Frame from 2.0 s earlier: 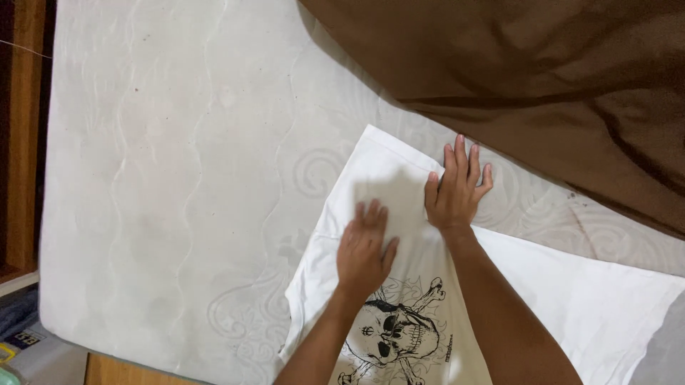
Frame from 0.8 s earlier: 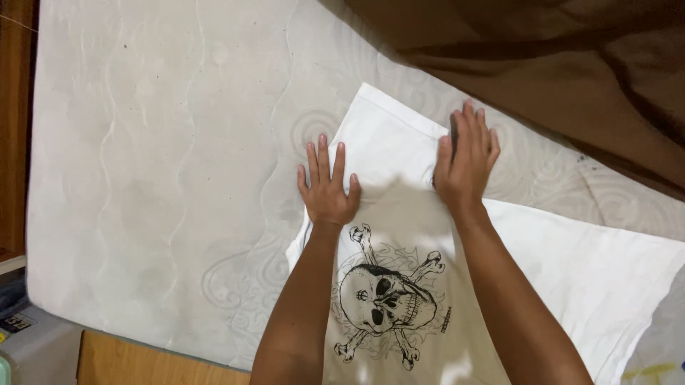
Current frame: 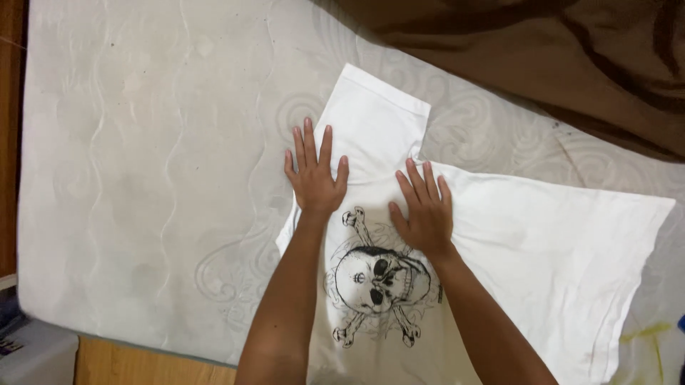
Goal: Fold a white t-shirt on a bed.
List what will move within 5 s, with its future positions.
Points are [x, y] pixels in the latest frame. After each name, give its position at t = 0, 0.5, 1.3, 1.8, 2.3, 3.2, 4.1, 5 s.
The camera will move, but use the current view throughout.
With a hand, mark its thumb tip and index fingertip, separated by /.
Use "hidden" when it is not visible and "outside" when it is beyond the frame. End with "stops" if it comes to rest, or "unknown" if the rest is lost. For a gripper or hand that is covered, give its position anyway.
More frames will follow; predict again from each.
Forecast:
white t-shirt with skull print: [444, 280] [444, 280] [444, 280] [444, 280] [416, 256] [401, 260] [385, 263] [417, 254]
left hand: [344, 157]/[327, 126] [365, 219]/[359, 189] [313, 255]/[302, 227] [293, 257]/[274, 231] [282, 269]/[271, 262] [268, 266]/[267, 260] [266, 266]/[265, 257] [363, 272]/[363, 250]
right hand: [391, 202]/[399, 172] [383, 190]/[391, 156] [371, 240]/[381, 210] [359, 260]/[366, 230] [305, 258]/[304, 228] [279, 237]/[279, 209] [274, 206]/[273, 191] [420, 255]/[434, 230]

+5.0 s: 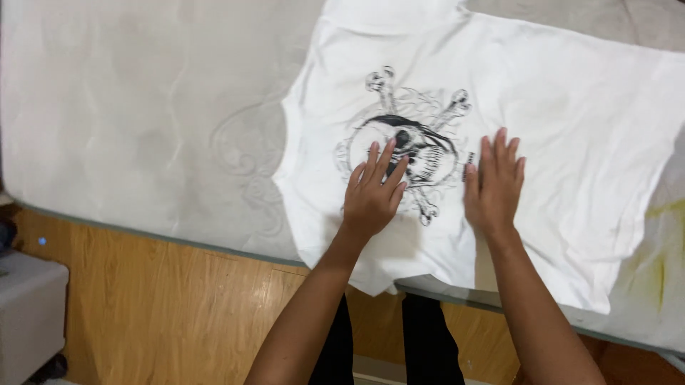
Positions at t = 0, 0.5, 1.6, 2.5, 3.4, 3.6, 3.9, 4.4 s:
white t-shirt with skull print: [468, 158] [468, 158] [495, 167] [496, 165] [487, 168] stops
left hand: [404, 184]/[406, 157] [496, 173]/[502, 143] [549, 191]/[559, 156] [554, 199]/[570, 171] [558, 212]/[576, 192] [504, 181]/[508, 154] [466, 177]/[473, 148] [495, 151]/[515, 108]
right hand: [466, 166]/[482, 138] [501, 183]/[517, 156] [626, 191]/[647, 184] [632, 192]/[630, 196] [607, 185]/[640, 175] [540, 190]/[566, 167] [541, 189]/[564, 160] [550, 188]/[577, 162]

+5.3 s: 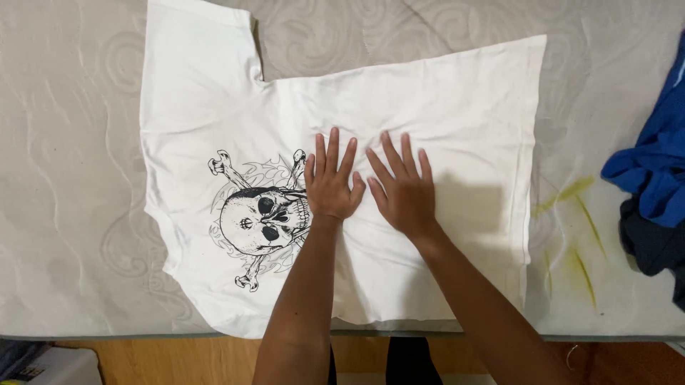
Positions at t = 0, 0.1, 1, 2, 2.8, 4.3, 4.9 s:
left hand: [355, 175]/[354, 138] [353, 176]/[353, 140] [351, 176]/[350, 141] [348, 177]/[346, 142] [375, 207]/[372, 177] [383, 258]/[375, 229] [519, 331]/[494, 296]
right hand: [371, 182]/[371, 150] [369, 165]/[367, 135] [384, 136]/[382, 100] [387, 179]/[389, 146] [424, 197]/[438, 165] [445, 253]/[458, 227] [533, 263]/[509, 239]

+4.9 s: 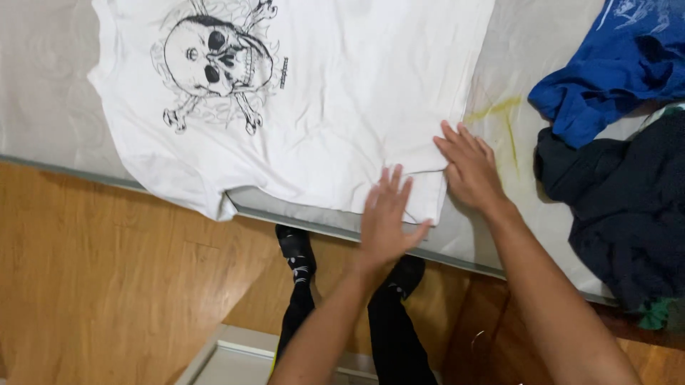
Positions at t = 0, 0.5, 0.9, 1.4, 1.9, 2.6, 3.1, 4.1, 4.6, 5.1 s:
left hand: [426, 219]/[411, 176] [435, 224]/[438, 197] [445, 225]/[454, 197] [436, 249]/[452, 220] [262, 199]/[240, 175] [183, 203]/[199, 162] [294, 195]/[285, 156] [341, 144]/[330, 115] [328, 138]/[329, 105] [320, 135]/[319, 105]
right hand: [453, 166]/[437, 139] [459, 162]/[450, 150] [464, 174]/[458, 147] [459, 190]/[454, 164] [329, 208]/[324, 170] [330, 194]/[296, 167] [353, 203]/[327, 168] [373, 171]/[371, 152] [393, 144]/[409, 112] [355, 132]/[369, 105]

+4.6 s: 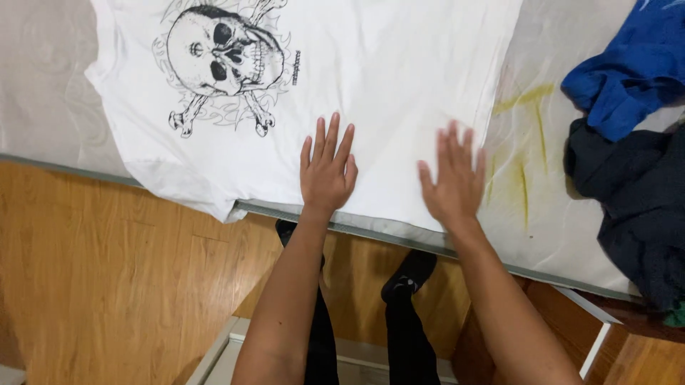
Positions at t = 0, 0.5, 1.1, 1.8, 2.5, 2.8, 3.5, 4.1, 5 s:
left hand: [350, 157]/[353, 123] [342, 154]/[342, 122] [196, 113]/[184, 85] [146, 55]/[115, 18] [147, 60]/[119, 24] [146, 59]/[121, 27] [152, 65]/[133, 32] [201, 2]/outside [316, 2]/outside
right hand: [420, 165]/[438, 131] [379, 151]/[395, 123] [245, 120]/[250, 86] [176, 42]/[173, 1] [185, 49]/[171, 23] [178, 50]/[166, 25] [189, 57]/[172, 30] [262, 10]/outside [336, 4]/outside

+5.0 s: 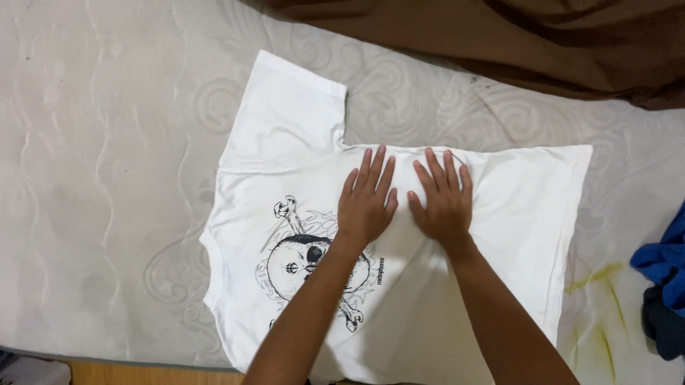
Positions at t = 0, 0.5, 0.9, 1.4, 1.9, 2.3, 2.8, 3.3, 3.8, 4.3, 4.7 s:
left hand: [393, 191]/[392, 156] [400, 191]/[404, 158] [397, 191]/[400, 158] [395, 186]/[399, 155] [392, 189]/[396, 157] [395, 191]/[397, 159] [402, 188]/[404, 155] [388, 174]/[390, 139] [374, 162]/[381, 136] [363, 190]/[363, 187] [361, 251]/[360, 245]
right hand: [411, 192]/[419, 163] [482, 181]/[491, 154] [514, 181]/[525, 151] [516, 179]/[527, 152] [517, 180]/[530, 152] [516, 178]/[529, 151] [515, 182]/[527, 155] [534, 195]/[534, 158] [533, 184]/[536, 157] [559, 211]/[556, 213] [540, 258]/[531, 249]

